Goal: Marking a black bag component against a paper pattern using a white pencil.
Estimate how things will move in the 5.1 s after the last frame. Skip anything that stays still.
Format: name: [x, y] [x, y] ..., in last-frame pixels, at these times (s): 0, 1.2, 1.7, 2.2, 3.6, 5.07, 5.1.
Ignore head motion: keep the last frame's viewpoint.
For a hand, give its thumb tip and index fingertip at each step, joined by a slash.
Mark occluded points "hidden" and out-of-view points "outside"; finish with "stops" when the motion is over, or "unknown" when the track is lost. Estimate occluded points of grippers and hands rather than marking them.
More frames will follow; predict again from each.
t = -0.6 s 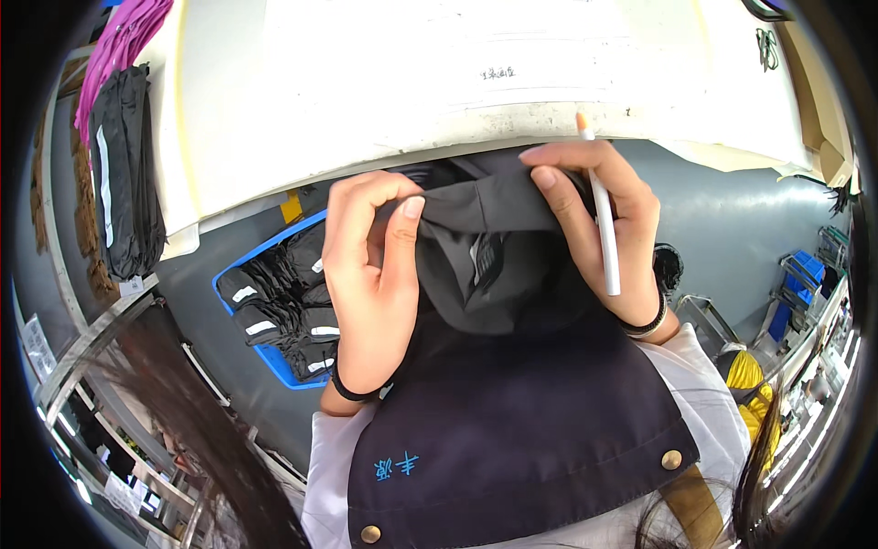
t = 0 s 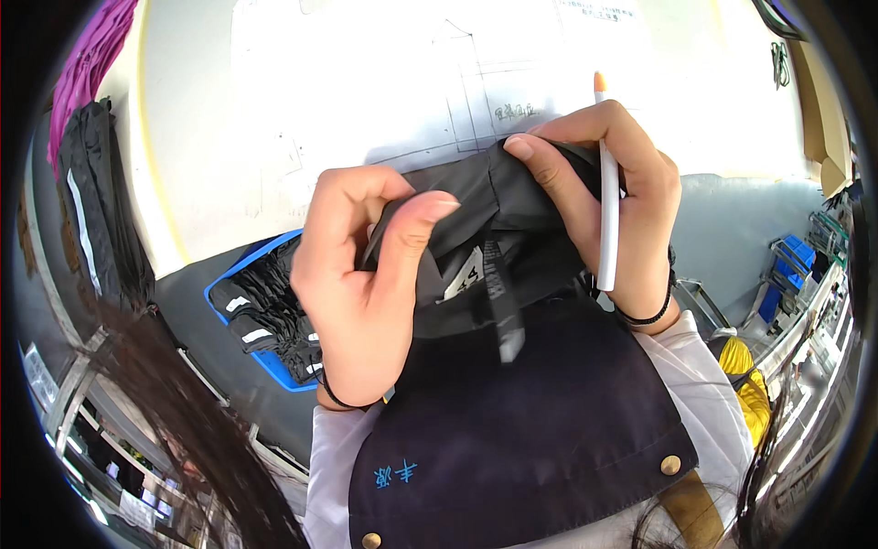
black fabric bag component: [487, 233] [496, 192] [512, 187] [489, 181] [486, 189] [492, 192] [493, 192]
white marking pencil: [608, 183] [580, 150] [602, 142] [613, 146] [599, 118] [553, 109] [551, 105]
left hand: [434, 198]/[403, 194] [557, 256]/[460, 133] [567, 239]/[486, 131] [571, 232]/[511, 140] [554, 240]/[510, 142] [559, 237]/[509, 167] [559, 237]/[508, 167]
right hand: [525, 140]/[551, 140] [502, 123]/[551, 130] [531, 117]/[557, 93] [545, 121]/[570, 105] [525, 86]/[539, 53] [469, 59]/[491, 99] [465, 61]/[491, 100]

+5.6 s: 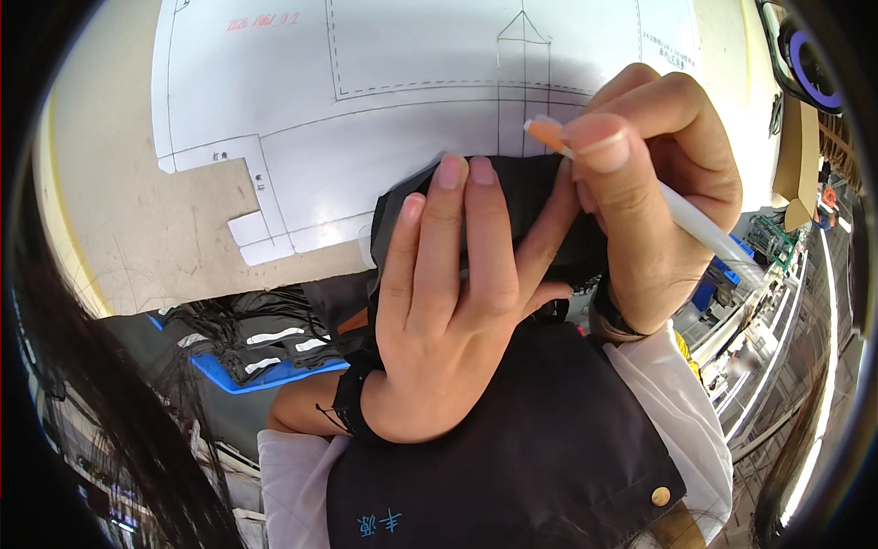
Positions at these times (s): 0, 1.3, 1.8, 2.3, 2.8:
black fabric bag component: [514, 226] [588, 226] [603, 223] [611, 225] [639, 236]
white marking pencil: [658, 196] [740, 214] [747, 203] [752, 205] [756, 229]
left hand: [570, 265]/[560, 176] [638, 268]/[621, 197] [649, 263]/[632, 194] [656, 265]/[636, 201] [645, 244]/[684, 189]
right hand: [583, 123]/[593, 153] [683, 133]/[678, 159] [691, 120]/[693, 164] [696, 118]/[700, 167] [705, 149]/[706, 193]

